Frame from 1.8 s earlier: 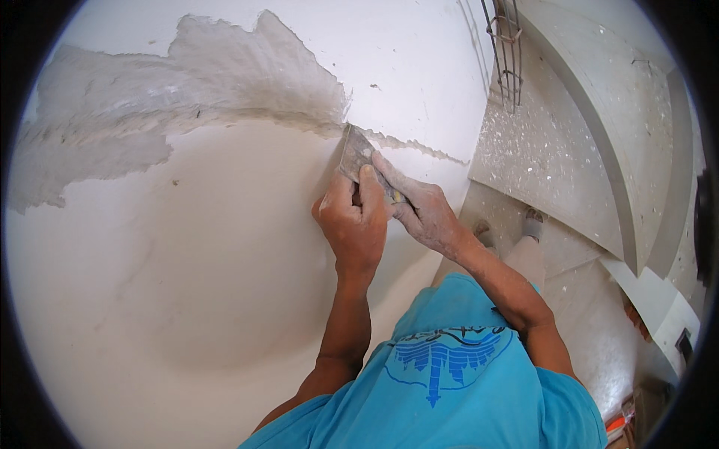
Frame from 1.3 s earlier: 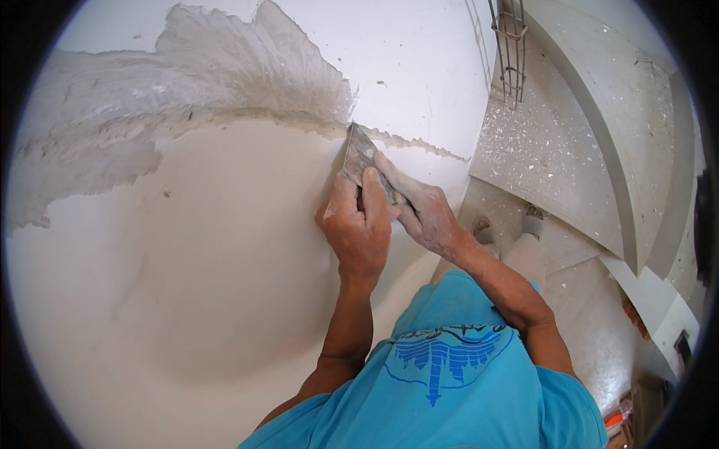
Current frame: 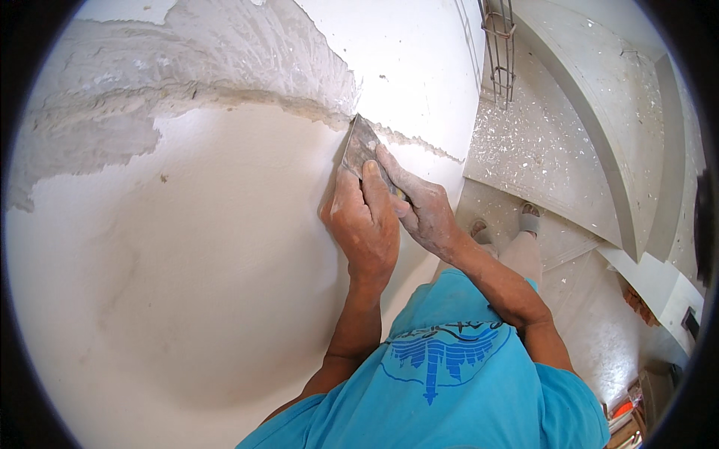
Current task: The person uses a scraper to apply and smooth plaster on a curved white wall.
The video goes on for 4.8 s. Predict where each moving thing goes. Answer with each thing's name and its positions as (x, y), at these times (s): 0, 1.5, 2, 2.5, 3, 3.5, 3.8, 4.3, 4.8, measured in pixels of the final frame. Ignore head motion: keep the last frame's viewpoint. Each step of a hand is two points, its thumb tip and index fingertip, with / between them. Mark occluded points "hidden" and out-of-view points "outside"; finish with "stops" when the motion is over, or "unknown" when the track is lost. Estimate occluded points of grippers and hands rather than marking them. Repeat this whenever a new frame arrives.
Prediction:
metal scraper with yellow and black handle: (368, 157) (366, 102) (367, 155) (368, 145) (367, 137) (366, 152) (371, 125) (371, 161) (370, 142)
left hand: (366, 168)/(373, 174) (367, 104)/(373, 137) (377, 163)/(377, 182) (370, 150)/(376, 173) (363, 143)/(373, 158) (371, 158)/(376, 182) (374, 136)/(380, 158) (377, 170)/(381, 195) (370, 147)/(375, 169)
right hand: (377, 199)/(382, 143) (391, 150)/(384, 95) (393, 196)/(380, 142) (377, 186)/(377, 131) (391, 177)/(383, 124) (379, 192)/(372, 139) (378, 170)/(378, 119) (382, 203)/(379, 147) (378, 184)/(378, 132)

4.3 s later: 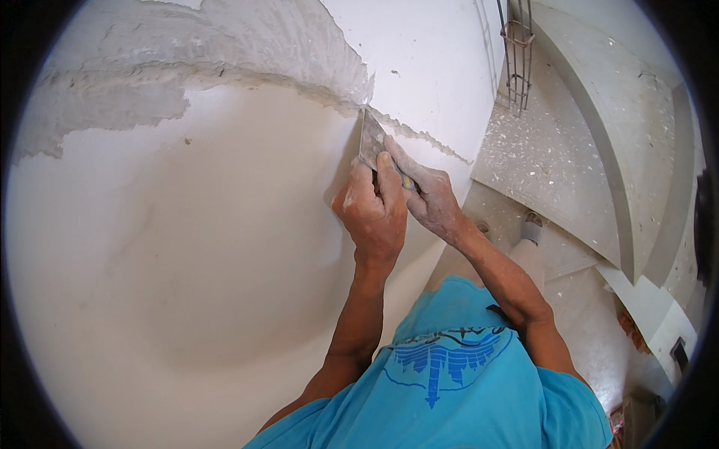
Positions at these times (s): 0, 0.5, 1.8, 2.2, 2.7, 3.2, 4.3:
metal scraper with yellow and black handle: (379, 148) (380, 131) (375, 132) (372, 122) (379, 91) (513, 184) (408, 111)
left hand: (382, 156)/(384, 181) (379, 135)/(381, 156) (379, 135)/(384, 161) (371, 128)/(378, 151) (381, 94)/(390, 119) (425, 253)/(418, 246) (195, 415)/(180, 408)
right hand: (386, 190)/(388, 137) (384, 172)/(389, 123) (407, 166)/(389, 116) (386, 165)/(382, 115) (393, 133)/(394, 84) (513, 208)/(511, 171) (429, 163)/(415, 99)

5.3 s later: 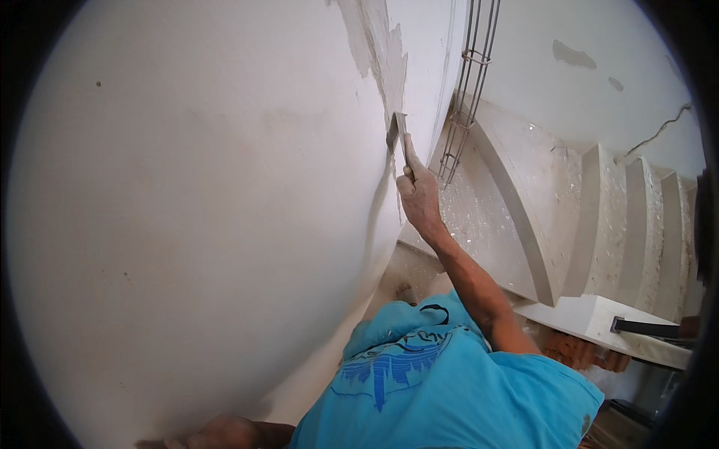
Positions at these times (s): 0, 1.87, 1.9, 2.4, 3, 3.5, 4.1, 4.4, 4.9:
metal scraper with yellow and black handle: (404, 144) (387, 156) (388, 158) (390, 127) (393, 97) (392, 116) (391, 78) (389, 95) (404, 87)
left hand: (193, 448)/(166, 433) (161, 426)/(133, 417) (162, 427)/(134, 418) (161, 429)/(132, 417) (161, 426)/(132, 415) (163, 427)/(133, 418) (160, 422)/(132, 413) (162, 424)/(133, 415) (163, 433)/(132, 424)
right hand: (407, 182)/(412, 135) (398, 178)/(399, 133) (398, 180)/(398, 137) (397, 158)/(402, 114) (408, 137)/(406, 89) (410, 149)/(403, 103) (408, 122)/(404, 73) (409, 134)/(400, 86) (414, 123)/(413, 74)

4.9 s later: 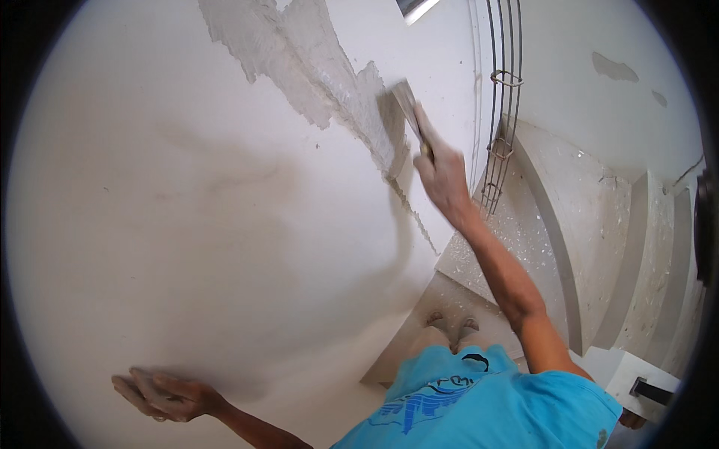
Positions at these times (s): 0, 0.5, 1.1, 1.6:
metal scraper with yellow and black handle: (411, 116) (408, 136) (409, 117) (422, 131)
right hand: (424, 154)/(420, 101) (417, 175)/(421, 125) (428, 156)/(423, 107) (430, 171)/(429, 120)

